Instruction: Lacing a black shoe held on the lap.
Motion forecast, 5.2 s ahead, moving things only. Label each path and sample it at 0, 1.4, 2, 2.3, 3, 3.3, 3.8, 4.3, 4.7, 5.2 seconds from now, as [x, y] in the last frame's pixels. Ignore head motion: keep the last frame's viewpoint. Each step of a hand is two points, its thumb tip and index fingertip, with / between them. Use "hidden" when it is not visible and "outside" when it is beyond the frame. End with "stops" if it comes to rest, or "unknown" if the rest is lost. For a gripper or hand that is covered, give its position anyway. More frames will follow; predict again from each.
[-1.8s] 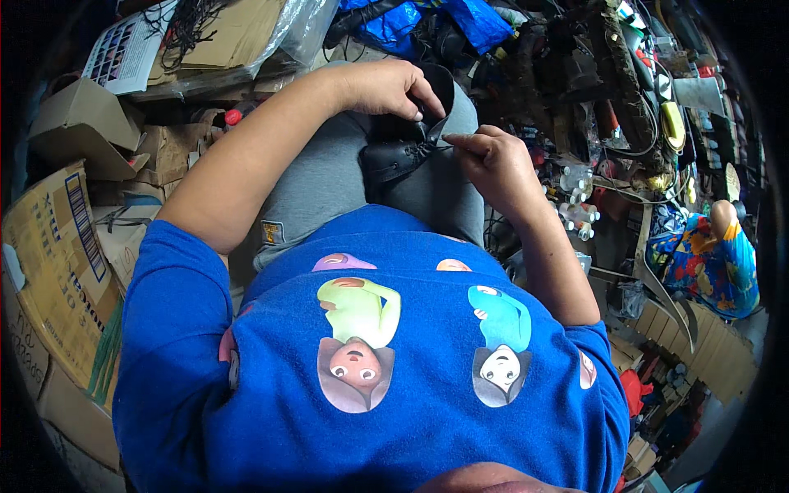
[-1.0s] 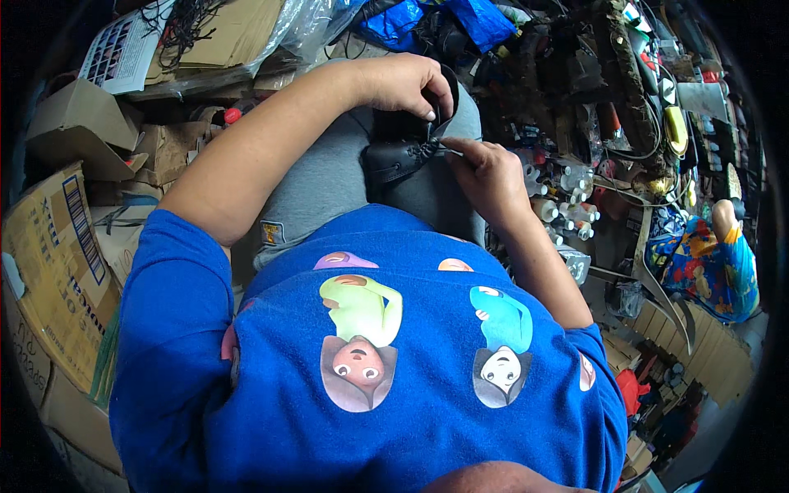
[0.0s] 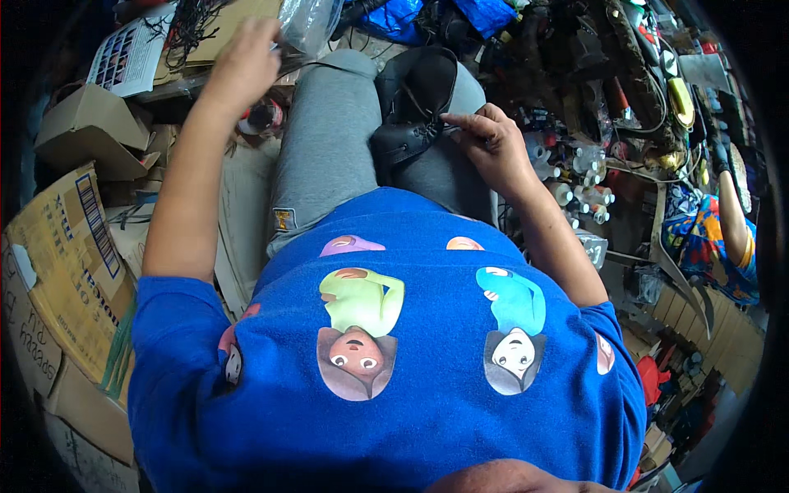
left hand: [283, 54]/[287, 45] [392, 110]/[412, 107] [410, 106]/[426, 106] [403, 105]/[415, 100] [411, 109]/[413, 98] [402, 94]/[394, 89] [398, 112]/[409, 98] [416, 114]/[411, 107] [407, 111]/[411, 102] [406, 109]/[407, 104]
right hand: [456, 141]/[446, 125] [466, 126]/[445, 115] [460, 127]/[442, 116] [457, 124]/[443, 110] [447, 126]/[438, 107] [449, 126]/[440, 106] [445, 127]/[437, 106] [443, 122]/[447, 117] [465, 139]/[472, 130] [479, 110]/[482, 103]

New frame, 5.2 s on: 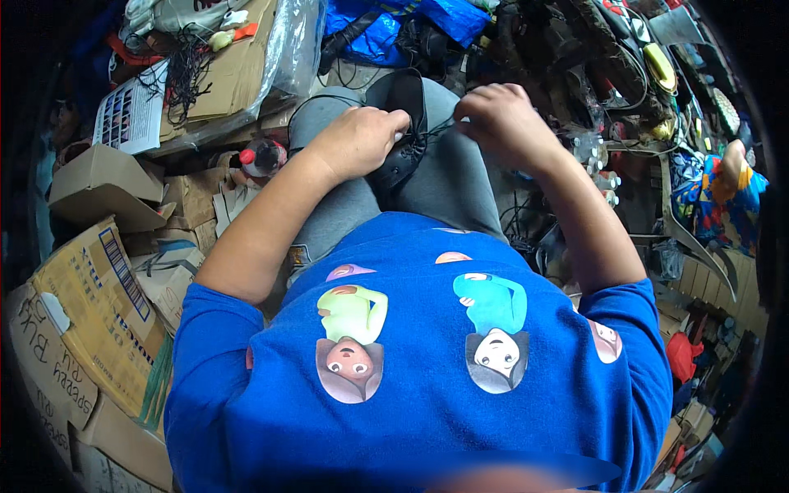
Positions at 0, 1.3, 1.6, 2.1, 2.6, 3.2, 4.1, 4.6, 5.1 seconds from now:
left hand: [396, 133]/[397, 128] [70, 170]/[63, 161] [364, 146]/[380, 115] [175, 175]/[179, 178] [424, 120]/[423, 92] [415, 134]/[424, 124] [374, 185]/[380, 139] [295, 70]/[288, 105] [250, 137]/[239, 117]
right hand: [464, 122]/[466, 114] [634, 209]/[637, 205] [482, 151]/[481, 123] [526, 141]/[532, 141] [457, 122]/[451, 115] [451, 142]/[440, 133] [450, 153]/[443, 127] [514, 87]/[516, 119] [512, 125]/[513, 93]

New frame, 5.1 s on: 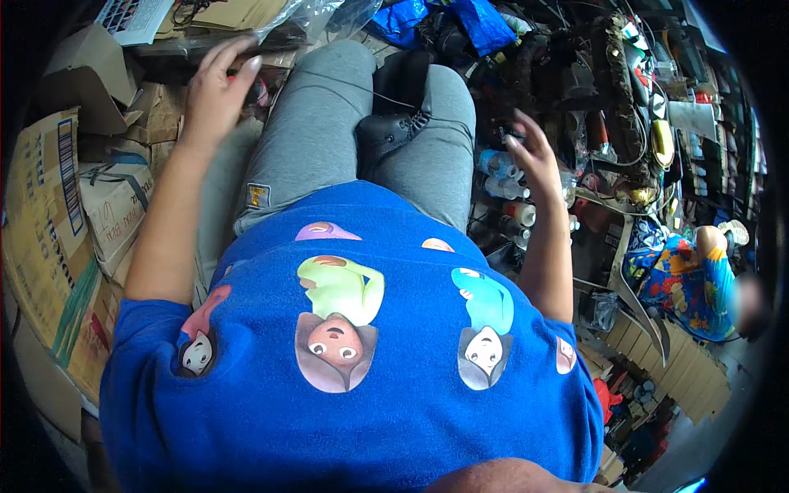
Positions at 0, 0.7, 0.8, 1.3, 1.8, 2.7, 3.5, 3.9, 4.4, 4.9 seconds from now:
black leather shoe: [397, 111] [430, 121] [436, 121] [425, 135] [465, 151] [460, 135] [453, 128] stops
black shoelace: [417, 118] [417, 118] [417, 118] [417, 118] [417, 118] [426, 144] [446, 155] stops
left hand: [252, 58]/[250, 34] [395, 166]/[412, 138] [398, 169]/[414, 142] [422, 121]/[428, 102] [461, 127]/[466, 105] [478, 122]/[492, 110] [485, 129]/[488, 129] stops
right hand: [505, 141]/[517, 114] [450, 127]/[484, 109] [450, 131]/[475, 113] [452, 144]/[456, 138] [491, 163]/[497, 178] [490, 145]/[495, 139] [502, 168]/[497, 154] [498, 156]/[489, 145] [490, 156]/[484, 147] [488, 153]/[485, 150]

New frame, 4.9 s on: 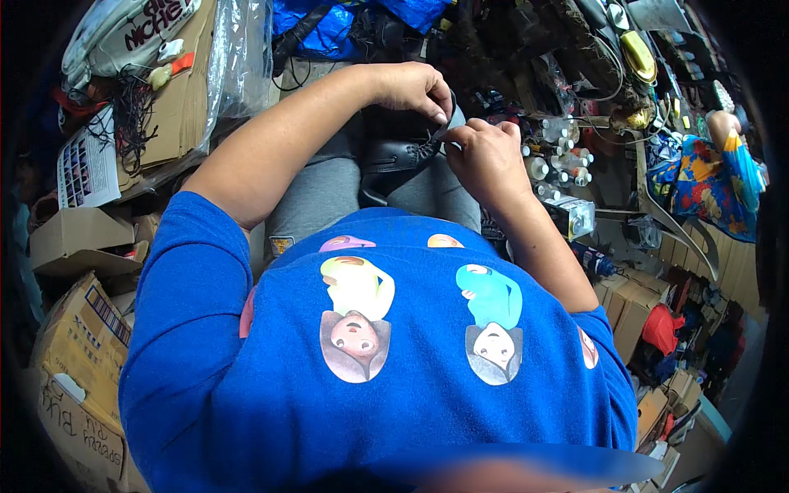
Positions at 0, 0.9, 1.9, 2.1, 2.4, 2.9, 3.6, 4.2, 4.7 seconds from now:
left hand: [437, 123]/[442, 119] [421, 134]/[446, 122] [419, 129]/[442, 113] [421, 124]/[448, 102] [398, 143]/[400, 126] [417, 139]/[412, 133] [315, 118]/[350, 107] [394, 125]/[415, 121] [397, 125]/[414, 123]
right hand: [452, 148]/[448, 145] [458, 150]/[447, 145] [448, 154]/[439, 144] [443, 149]/[439, 140] [432, 117]/[449, 108] [432, 122]/[443, 136] [442, 155]/[442, 142] [463, 156]/[441, 140] [467, 150]/[440, 136]

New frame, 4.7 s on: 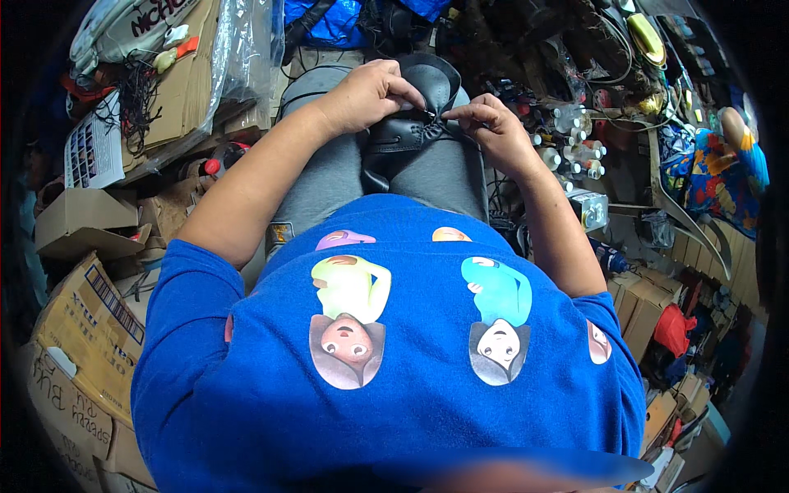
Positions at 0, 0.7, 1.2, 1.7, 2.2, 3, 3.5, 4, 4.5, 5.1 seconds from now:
left hand: [402, 106]/[419, 103] [414, 122]/[423, 116] [421, 117]/[424, 112] [439, 110]/[427, 112] [409, 102]/[400, 103] [424, 117]/[426, 105] [401, 107]/[398, 99] [412, 106]/[414, 101] [411, 107]/[413, 101] [328, 98]/[337, 95]
right hand: [474, 132]/[446, 117] [453, 142]/[443, 120] [445, 130]/[441, 116] [443, 122]/[446, 119] [452, 131]/[440, 115] [440, 117]/[441, 111] [457, 117]/[460, 120] [464, 132]/[463, 120] [510, 87]/[515, 89] [487, 123]/[482, 117]

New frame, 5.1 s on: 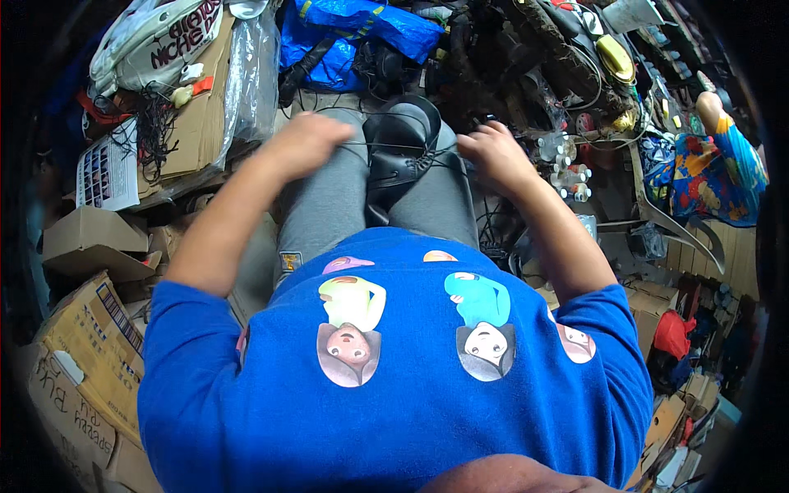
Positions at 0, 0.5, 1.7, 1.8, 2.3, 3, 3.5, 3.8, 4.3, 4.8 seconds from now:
black leather shoe: [399, 150] [399, 150] [399, 150] [399, 150] [383, 162] stops
black shoelace: [422, 155] [415, 163] [410, 151] [408, 151] [403, 158] [409, 164] [407, 165] [408, 165] [413, 163] [412, 156]
left hand: [330, 141]/[338, 137] [267, 65]/[285, 76] [234, 148]/[231, 156] [207, 149]/[205, 157] [382, 157]/[401, 119] [411, 162]/[409, 152] [401, 162]/[417, 154] [401, 162]/[418, 156] [401, 124]/[410, 90] [270, 119]/[283, 138]
right hand: [473, 158]/[468, 153] [521, 84]/[501, 95] [488, 169]/[491, 175] [499, 168]/[502, 173] [452, 150]/[446, 142] [431, 167]/[428, 158] [432, 177]/[424, 167] [439, 175]/[423, 166] [427, 158]/[423, 158] [508, 109]/[484, 109]

